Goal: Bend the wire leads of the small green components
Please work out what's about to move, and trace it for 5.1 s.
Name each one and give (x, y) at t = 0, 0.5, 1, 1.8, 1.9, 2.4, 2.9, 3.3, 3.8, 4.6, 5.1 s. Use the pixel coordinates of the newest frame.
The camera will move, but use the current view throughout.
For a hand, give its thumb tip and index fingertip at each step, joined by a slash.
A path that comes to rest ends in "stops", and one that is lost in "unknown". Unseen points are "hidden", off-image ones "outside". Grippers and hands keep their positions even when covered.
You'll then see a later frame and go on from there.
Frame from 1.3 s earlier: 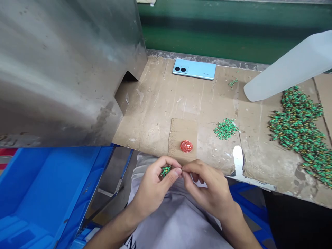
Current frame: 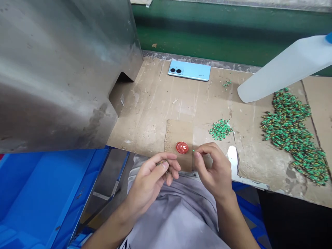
bunch of green and gold components: (162, 163) (158, 163) (157, 167) hidden hidden hidden (155, 175) (155, 180) (156, 184) (159, 186) (159, 187)
tiny green piece with wire lead: (193, 151) (189, 149) (189, 150) (181, 158) (180, 159) (174, 165) (176, 176) hidden hidden hidden hidden
green and gold component: hidden hidden hidden (150, 167) (151, 167) (155, 169) (173, 182) (175, 186) (177, 191) (180, 197) (181, 197)
left hand: (173, 161)/(177, 159) (172, 162)/(173, 157) (175, 165)/(173, 164) (152, 160)/(151, 160) (152, 160)/(151, 160) (156, 165)/(155, 164) (173, 182)/(168, 179) (178, 188)/(173, 181) (182, 195)/(175, 190) (187, 203)/(178, 196) (186, 205)/(178, 196)
right hand: (197, 153)/(196, 157) (190, 149)/(191, 154) (190, 149)/(190, 154) (173, 164)/(172, 171) (172, 164)/(171, 170) (179, 166)/(176, 171) (176, 176)/(176, 181) (174, 181)/(178, 187) (173, 190)/(177, 191) (178, 192)/(180, 197) (178, 193)/(181, 198)

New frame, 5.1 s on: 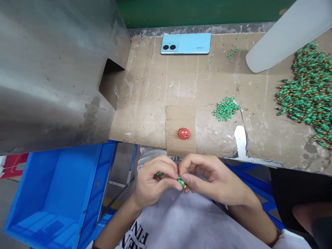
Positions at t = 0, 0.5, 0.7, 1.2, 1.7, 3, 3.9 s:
bunch of green and gold components: (160, 174) (158, 174) (157, 179) (158, 181) (159, 184) (154, 171) (153, 176)
green and gold component: (182, 182) (179, 181) (180, 182) (180, 181) (181, 175) (175, 165) (178, 172)
left hand: (187, 189)/(180, 180) (184, 192)/(178, 181) (186, 192)/(176, 183) (185, 187)/(178, 185) (183, 178)/(180, 180) (172, 166)/(170, 171) (179, 174)/(160, 182)
right hand: (178, 178)/(183, 183) (179, 180)/(179, 184) (180, 185)/(178, 184) (183, 180)/(183, 184) (184, 176)/(185, 179) (179, 169)/(175, 173) (182, 174)/(179, 174)

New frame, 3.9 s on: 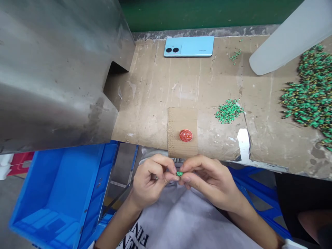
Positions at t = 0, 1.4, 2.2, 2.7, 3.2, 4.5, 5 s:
bunch of green and gold components: (154, 177) (161, 169) (158, 158) (161, 165) (160, 169) (163, 166) (164, 164)
green and gold component: hidden hidden hidden (163, 152) (165, 152) (178, 162) (183, 162)
left hand: (180, 176)/(161, 183) (174, 175)/(157, 185) (167, 153)/(163, 143) (167, 152)/(167, 143) (168, 152)/(172, 150) (182, 163)/(185, 158) (180, 159)/(183, 159)
right hand: (183, 176)/(181, 176) (181, 180)/(178, 181) (328, 104)/outside (242, 112)/(237, 112) (239, 112)/(236, 114) (232, 141)/(235, 140) (194, 156)/(194, 152)

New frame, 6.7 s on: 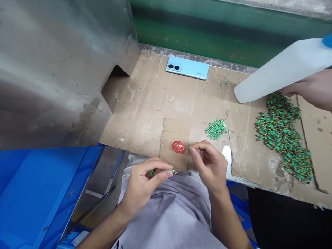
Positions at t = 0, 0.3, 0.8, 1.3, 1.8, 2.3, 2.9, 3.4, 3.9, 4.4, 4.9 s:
bunch of green and gold components: (151, 173) (149, 170) (151, 172) (144, 166) (145, 174) (145, 174) (145, 174) (142, 181) (145, 183) (147, 181) (149, 182)
green and gold component: (173, 172) (170, 170) (172, 172) (160, 163) hidden hidden hidden (162, 182) (164, 185) (164, 189) (165, 191)
left hand: (171, 171)/(173, 171) (171, 171)/(168, 171) (172, 173)/(171, 172) (159, 161)/(161, 159) (156, 171)/(159, 167) (157, 172)/(159, 168) (157, 170)/(159, 167) (165, 183)/(163, 179) (169, 188)/(166, 184) (166, 190)/(163, 187) (169, 196)/(163, 190)
right hand: (191, 149)/(189, 152) (190, 149)/(186, 151) (188, 149)/(185, 152) (190, 153)/(187, 155) (172, 166)/(168, 167) (173, 163)/(171, 166) (170, 163)/(168, 167) (167, 179)/(166, 186) (165, 180)/(167, 187) (164, 184)/(166, 190) (164, 186)/(166, 192)

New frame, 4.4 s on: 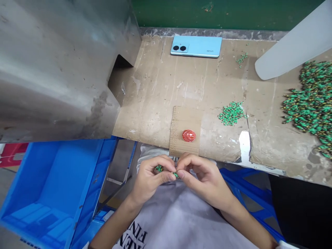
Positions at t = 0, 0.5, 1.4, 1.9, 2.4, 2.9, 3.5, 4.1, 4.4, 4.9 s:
left hand: (178, 176)/(175, 173) (181, 181)/(175, 176) (179, 181)/(174, 177) (180, 186)/(175, 179) (179, 184)/(175, 178) (184, 183)/(179, 176) (176, 174)/(181, 172) stops
right hand: (175, 170)/(178, 176) (176, 172)/(178, 178) (179, 181)/(176, 182) (179, 180)/(180, 182) (178, 179)/(179, 179) (181, 179)/(178, 174) (186, 179)/(175, 178) (185, 181)/(174, 181) (184, 178)/(175, 182) (184, 176)/(176, 178)

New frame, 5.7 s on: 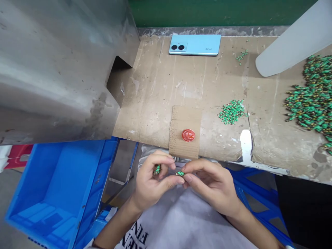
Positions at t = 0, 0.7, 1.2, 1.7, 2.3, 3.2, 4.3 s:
bunch of green and gold components: (157, 169) (158, 174) (154, 159) (151, 146) (159, 153) (169, 160) (168, 160)
left hand: (185, 179)/(175, 165) (187, 182)/(170, 179) (184, 175)/(164, 177) (164, 145)/(161, 138) (171, 150)/(172, 151) (180, 158)/(179, 162) (179, 158)/(179, 162)
right hand: (183, 176)/(181, 176) (182, 180)/(179, 181) (185, 180)/(181, 184) (313, 108)/(325, 104) (245, 114)/(242, 117) (251, 114)/(248, 111) (243, 115)/(244, 114)

